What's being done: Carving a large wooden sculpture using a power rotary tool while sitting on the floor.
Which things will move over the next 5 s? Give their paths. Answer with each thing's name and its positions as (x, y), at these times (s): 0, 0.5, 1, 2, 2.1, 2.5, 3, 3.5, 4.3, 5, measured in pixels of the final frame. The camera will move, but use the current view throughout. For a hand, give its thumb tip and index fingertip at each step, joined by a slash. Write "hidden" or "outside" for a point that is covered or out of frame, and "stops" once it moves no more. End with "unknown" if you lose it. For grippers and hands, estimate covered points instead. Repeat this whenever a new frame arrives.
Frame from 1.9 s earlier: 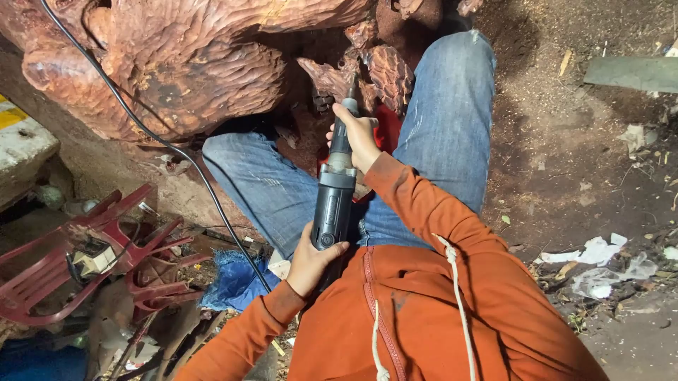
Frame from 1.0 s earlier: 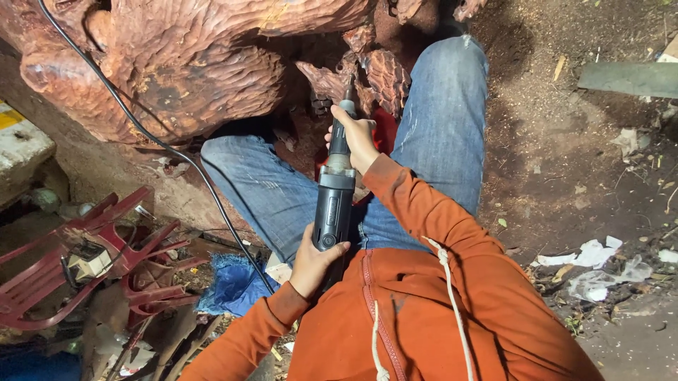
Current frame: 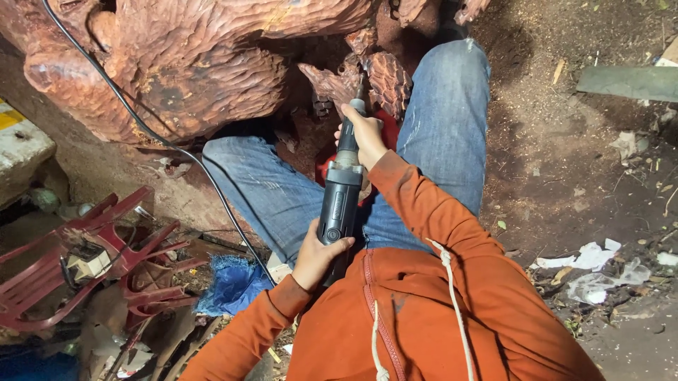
black corded rotary tool: (343, 179) (338, 182) (347, 174) (346, 179) (345, 179) (348, 175) (354, 173) (351, 181) (351, 189) (362, 185)
left hand: (359, 237)/(337, 222) (358, 239)/(335, 222) (365, 233)/(343, 218) (363, 240)/(341, 224) (363, 241)/(342, 226) (371, 239)/(348, 229) (379, 235)/(352, 228) (374, 250)/(350, 235) (359, 257)/(343, 230) (360, 251)/(347, 224)
right hand: (341, 105)/(346, 121) (332, 105)/(342, 122) (343, 100)/(348, 118) (345, 108)/(378, 119) (346, 109)/(378, 119) (345, 109)/(364, 121) (343, 110)/(348, 122) (348, 114)/(371, 119) (354, 121)/(382, 120) (363, 118)/(381, 117)

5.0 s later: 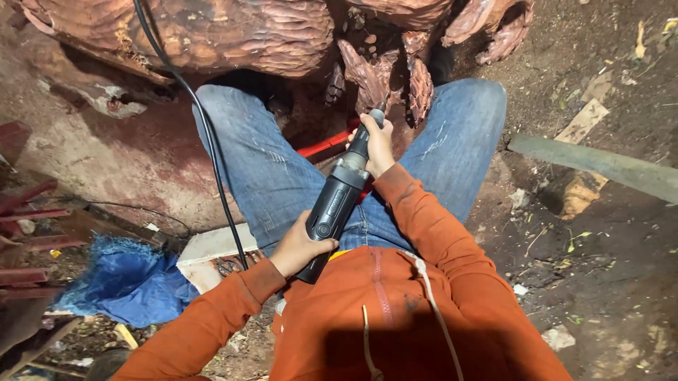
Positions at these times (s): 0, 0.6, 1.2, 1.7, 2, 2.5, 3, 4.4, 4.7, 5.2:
black corded rotary tool: (347, 179) (354, 180) (356, 180) (371, 175) (373, 172) (374, 171) (374, 171) (363, 171) (363, 165) (361, 152)
left hand: (341, 243)/(324, 215) (344, 243)/(329, 215) (344, 245)/(330, 215) (358, 233)/(345, 209) (360, 232)/(347, 210) (361, 232)/(347, 210) (361, 235)/(347, 213) (350, 236)/(334, 200) (353, 226)/(332, 188) (356, 209)/(331, 174)
right hand: (362, 114)/(374, 120) (369, 117)/(383, 118) (371, 116)/(384, 120) (386, 109)/(390, 119) (390, 106)/(395, 116) (388, 104)/(393, 113) (389, 108)/(393, 118) (386, 96)/(395, 102) (392, 91)/(392, 100) (386, 73)/(385, 78)

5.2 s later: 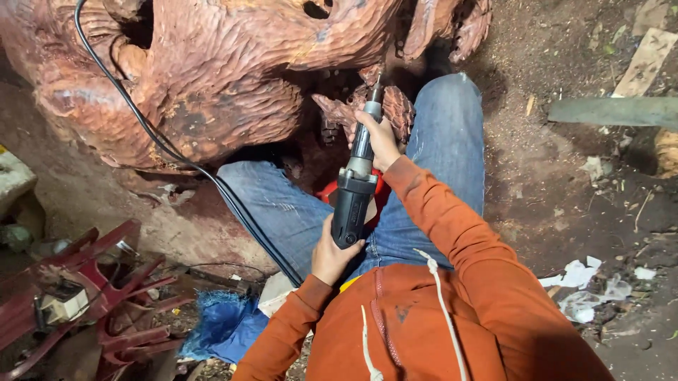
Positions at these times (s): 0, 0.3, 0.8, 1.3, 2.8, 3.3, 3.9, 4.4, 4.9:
right hand: (356, 111)/(360, 114) (344, 114)/(356, 112) (347, 114)/(358, 112) (346, 112)/(356, 112) (350, 118)/(358, 119) (343, 123)/(352, 124) stops

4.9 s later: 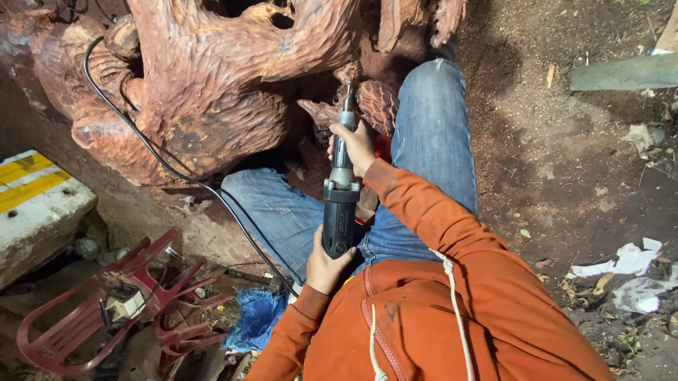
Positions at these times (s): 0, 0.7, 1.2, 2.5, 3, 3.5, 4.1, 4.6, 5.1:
black corded rotary tool: (340, 195) (336, 195) (335, 192) (333, 193) (350, 191) (352, 183) (378, 180) stops
left hand: (356, 246)/(326, 222) (354, 246)/(323, 223) (353, 241)/(321, 218) (354, 245)/(322, 221) (361, 247)/(333, 214) (353, 241)/(332, 204) (380, 241)/(361, 207) stops
right hand: (332, 126)/(342, 125) (324, 129)/(334, 126) (324, 121)/(332, 122) (317, 125)/(326, 126) (343, 127)/(354, 129) (352, 117)/(362, 121) (371, 116)/(386, 117) (365, 113)/(378, 116) (369, 110)/(380, 113)

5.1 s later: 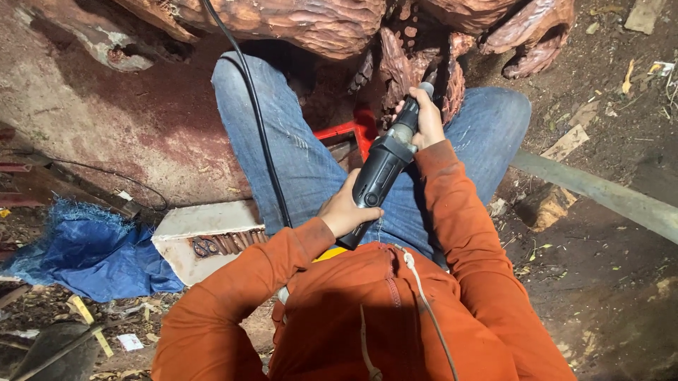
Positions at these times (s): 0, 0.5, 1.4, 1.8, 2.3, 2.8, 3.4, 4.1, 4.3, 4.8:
right hand: (411, 87)/(412, 96) (410, 96)/(413, 103) (411, 101)/(413, 111) (414, 101)/(415, 109) (413, 104)/(416, 110) (411, 104)/(414, 110) (412, 97)/(415, 105) (405, 95)/(408, 102) (405, 95)/(410, 103) (407, 100)/(409, 108)

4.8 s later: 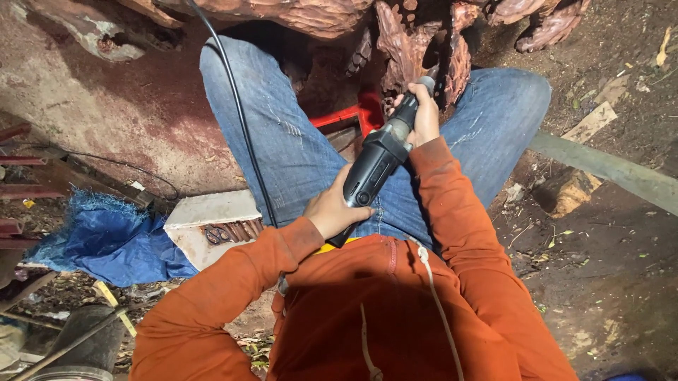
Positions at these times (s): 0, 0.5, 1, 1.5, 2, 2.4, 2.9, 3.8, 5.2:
black corded rotary tool: (385, 149) (379, 151) (377, 148) (375, 151) (372, 152) (372, 150) (371, 149) (370, 152) (366, 151)
left hand: (376, 211)/(357, 164) (376, 216)/(353, 169) (373, 212)/(350, 166) (372, 212)/(348, 167) (373, 214)/(348, 168) (372, 214)/(346, 167) (373, 213)/(345, 167) (370, 213)/(340, 167) (386, 215)/(346, 167)
right hand: (408, 85)/(411, 93) (400, 86)/(400, 95) (398, 85)/(398, 94) (396, 91)/(402, 95) (392, 90)/(399, 93) (388, 90)/(396, 93) (389, 90)/(396, 93) (390, 90)/(398, 93) (381, 81)/(391, 86)

